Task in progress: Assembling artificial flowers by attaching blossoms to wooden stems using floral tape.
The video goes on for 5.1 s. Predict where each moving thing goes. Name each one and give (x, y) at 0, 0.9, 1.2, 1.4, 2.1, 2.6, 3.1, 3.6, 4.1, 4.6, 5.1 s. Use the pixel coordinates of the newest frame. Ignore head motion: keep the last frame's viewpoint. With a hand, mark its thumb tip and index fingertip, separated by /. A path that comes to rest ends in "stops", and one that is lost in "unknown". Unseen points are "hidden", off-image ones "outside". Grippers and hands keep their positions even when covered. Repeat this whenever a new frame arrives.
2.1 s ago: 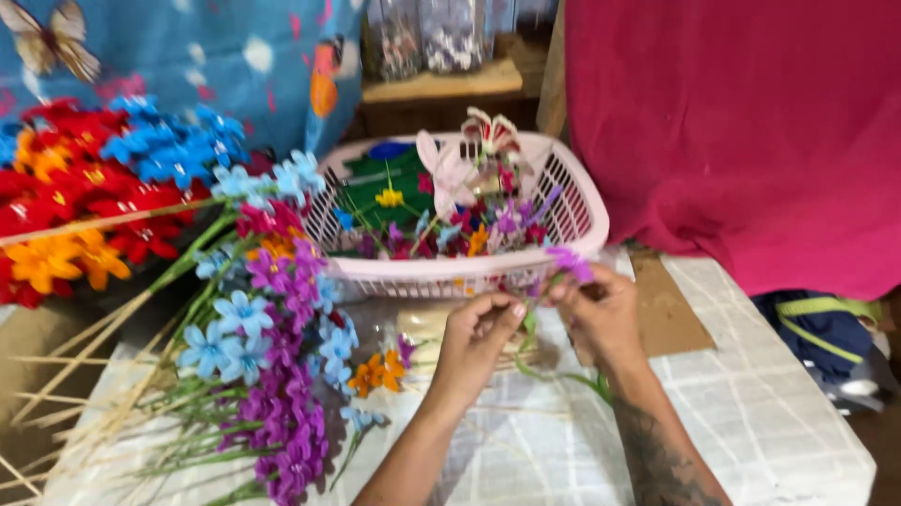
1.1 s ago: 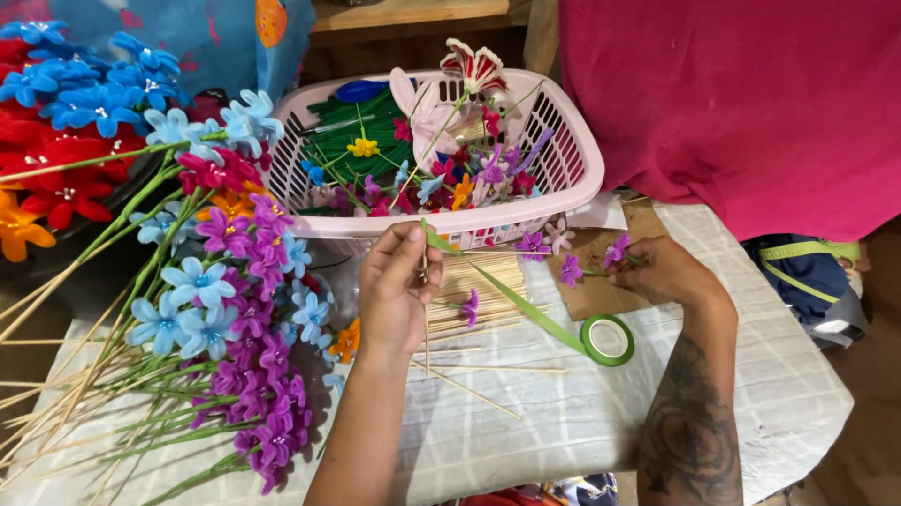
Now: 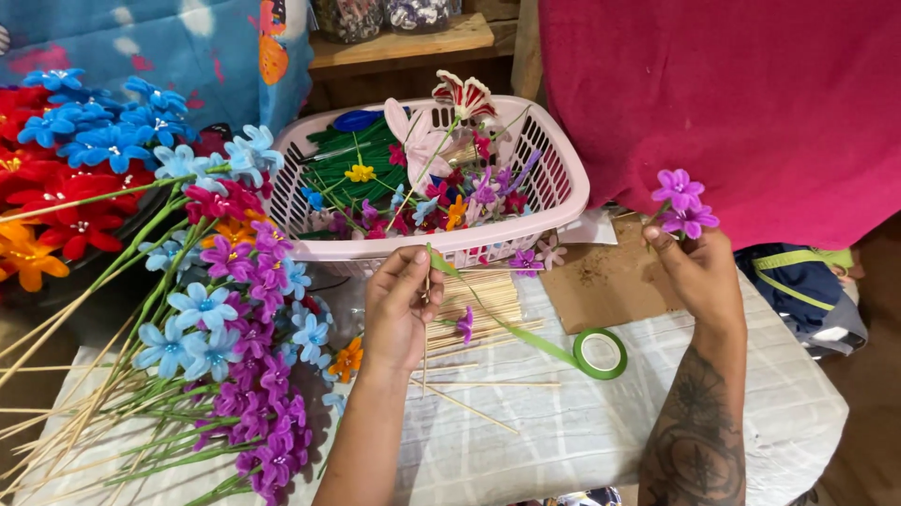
purple blossom on green stem: (679, 190) (622, 258) (608, 272) (596, 284) stops
purple blossom on green stem: (690, 221) (590, 276) stops
purple blossom on green stem: (525, 263) (525, 263) (525, 263) (522, 258) (566, 224) (506, 237) (512, 236) (504, 234) (492, 238) (513, 241) (520, 243)
green floral tape: (521, 332) (528, 339) (530, 339) (533, 341) (502, 354) (490, 334) (488, 334) (493, 334) (517, 350) (525, 338) (525, 335)
left hand: (426, 258)/(429, 262) (434, 254)/(445, 254) (445, 257)/(455, 258) (449, 258)/(457, 261) (491, 288)/(496, 285) (467, 267)/(473, 259) (483, 273)/(486, 269) (469, 270)/(479, 268) (460, 267)/(469, 266) (480, 274)/(481, 268) (487, 283)/(484, 281)
right hand: (651, 229)/(651, 240) (633, 262)/(627, 263) (579, 253)/(567, 243) (529, 271)/(538, 267) (581, 205)/(566, 220) (532, 219)/(525, 234) (550, 223)/(530, 233) (480, 285)/(482, 258) (481, 271)/(482, 262) (487, 280)/(488, 268) (492, 282)/(492, 274)

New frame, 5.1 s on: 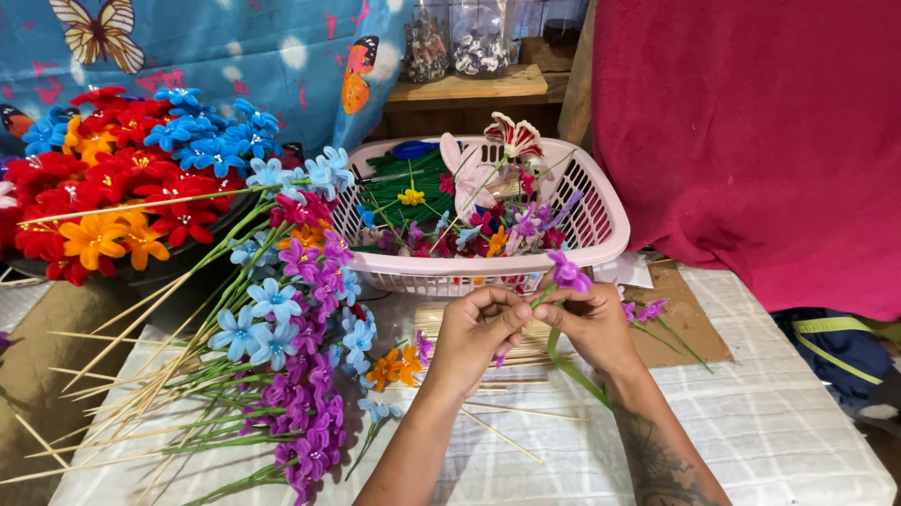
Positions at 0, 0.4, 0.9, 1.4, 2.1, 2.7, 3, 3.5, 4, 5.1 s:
purple blossom on green stem: (567, 271) (577, 275) (563, 258) (551, 253) (563, 270) (565, 262) (552, 257) (537, 241) (544, 247) (566, 266)
thin wooden skewer: hidden hidden hidden hidden hidden hidden hidden (497, 320) hidden (522, 336)
left hand: (528, 308)/(524, 307) (531, 303)/(532, 303) (521, 301)/(524, 314) (508, 295)/(513, 311) (512, 296)/(518, 312) (524, 306)/(523, 320) (514, 296)/(516, 316) (507, 283)/(514, 301) (514, 291)/(521, 309) (535, 301)/(539, 318)
right hand: (532, 308)/(533, 300) (536, 306)/(539, 299) (529, 297)/(538, 294) (526, 301)/(529, 300) (528, 290)/(526, 273) (532, 291)/(538, 295) (529, 295)/(534, 293) (526, 297)/(529, 299) (527, 289)/(527, 290) (548, 289)/(535, 281)

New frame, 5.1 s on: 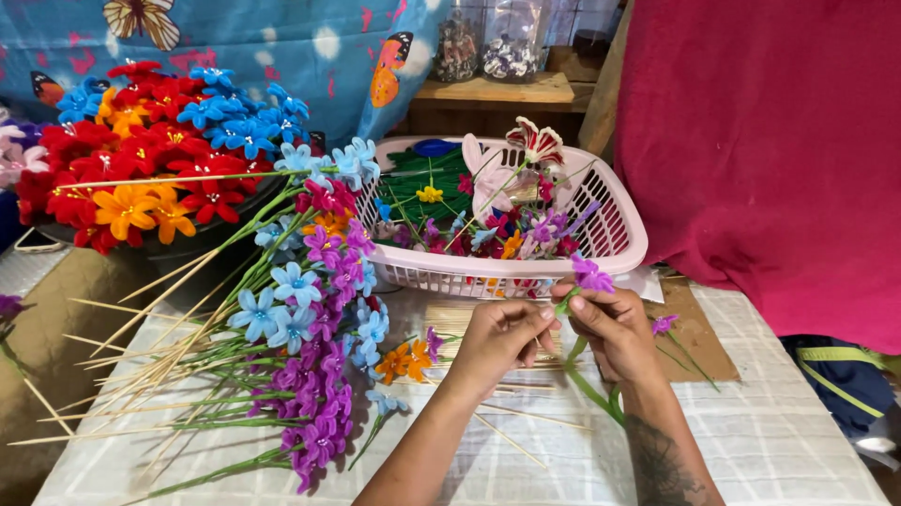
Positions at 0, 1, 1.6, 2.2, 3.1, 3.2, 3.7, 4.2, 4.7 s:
left hand: (555, 308)/(557, 325) (550, 307)/(544, 307) (548, 305)/(545, 304) (542, 301)/(540, 303) (545, 309)/(547, 309) (541, 305)/(540, 303) (542, 305)/(541, 300) (543, 307)/(541, 306) (547, 321)/(547, 323)
right hand: (569, 297)/(556, 288) (559, 292)/(561, 289) (558, 298)/(560, 291) (546, 304)/(551, 291) (552, 302)/(553, 291) (549, 300)/(551, 286) (541, 303)/(540, 290) (548, 304)/(549, 303) (549, 316)/(552, 312)

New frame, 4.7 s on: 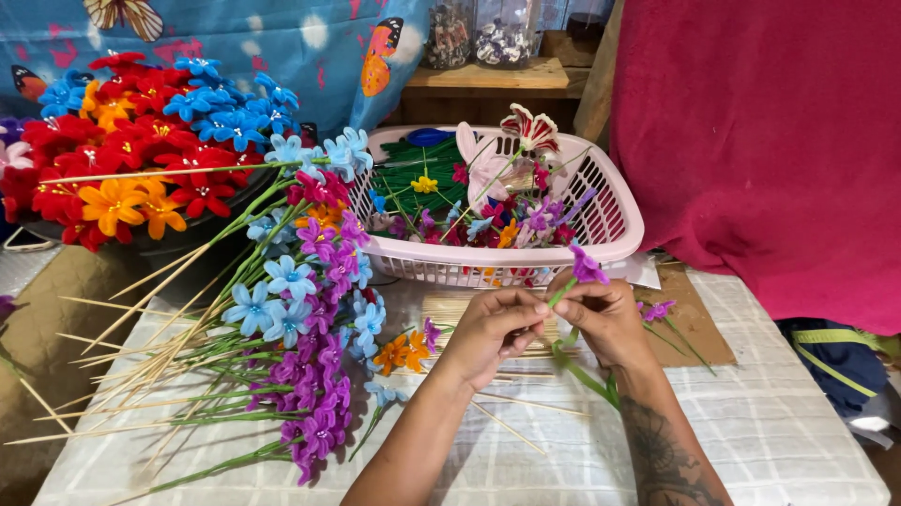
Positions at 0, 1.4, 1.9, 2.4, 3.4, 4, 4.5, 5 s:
purple blossom on green stem: (586, 264) (580, 271) (572, 252) (557, 243) (564, 261) (570, 254) (580, 265) (577, 265)
thin wooden skewer: (524, 335) (505, 369) (519, 319) (515, 335) (508, 369) (514, 346) (518, 328) (523, 329)
left hand: (544, 309)/(544, 311) (547, 310)/(543, 316) (542, 297)/(548, 309) (527, 288)/(539, 299) (535, 313)/(544, 327) (535, 295)/(536, 296) (537, 303)/(538, 306) (543, 301)/(546, 307)
right hand: (546, 304)/(549, 300) (551, 307)/(551, 301) (548, 295)/(556, 284) (539, 286)/(543, 280) (546, 305)/(549, 296) (540, 285)/(544, 280) (551, 301)/(552, 292) (550, 297)/(555, 292)

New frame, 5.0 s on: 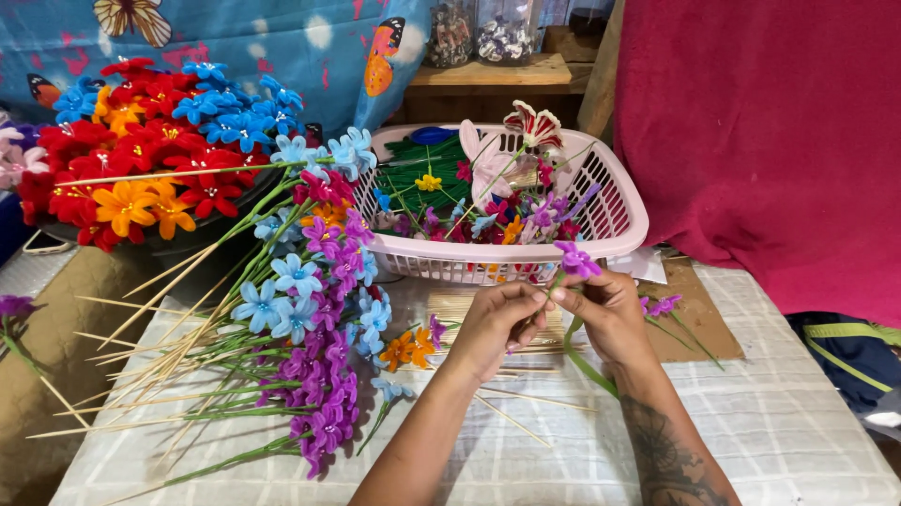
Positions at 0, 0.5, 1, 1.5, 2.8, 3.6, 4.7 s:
purple blossom on green stem: (577, 260) (557, 245) (557, 244) (570, 252) (573, 258) (552, 252) (519, 240)
thin wooden skewer: (524, 325) hidden hidden hidden (510, 349) (511, 346) (508, 340)
left hand: (543, 297)/(547, 302) (528, 283)/(538, 294) (530, 284)/(540, 296) (542, 290)/(554, 302) (541, 288)/(541, 291) (544, 289)/(539, 286) (521, 288)/(518, 281)
right hand: (551, 293)/(555, 287) (537, 284)/(541, 280) (541, 286)/(543, 282) (546, 287)/(550, 283) (545, 289)/(546, 281) (553, 293)/(549, 280) (696, 318)/(684, 310)

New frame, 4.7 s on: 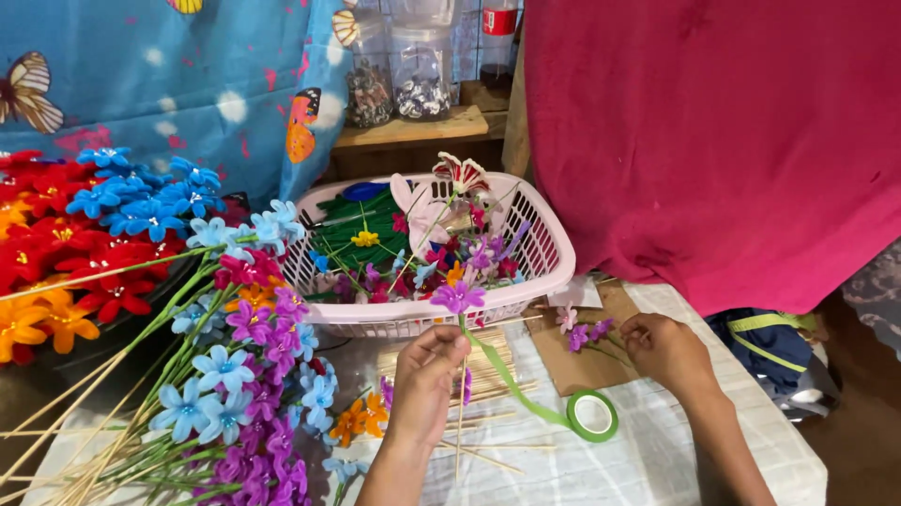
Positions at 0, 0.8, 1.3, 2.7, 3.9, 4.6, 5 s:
purple blossom on green stem: (577, 337) (594, 256) (527, 246) (532, 264) (514, 275) (521, 280) (525, 283)
purple blossom on green stem: (458, 297) (526, 317) (471, 286) (485, 291) (486, 286) (477, 291) (491, 292)
thin wooden skewer: (460, 401) (486, 394) hidden hidden hidden hidden hidden
green floral tape: (518, 391) (530, 410) (509, 402) (505, 393) (515, 397) stops
left hand: (466, 344)/(463, 338) (515, 358)/(513, 347) (470, 324)/(465, 323) (480, 326)/(475, 316) (484, 325)/(478, 314) (476, 324)/(474, 315) (486, 328)/(481, 315)
right hand: (636, 342)/(624, 335) (568, 288)/(561, 280) (511, 280)/(512, 267) (502, 298)/(505, 285) (492, 310)/(497, 303) (495, 317)/(497, 303) (499, 313)/(502, 300)

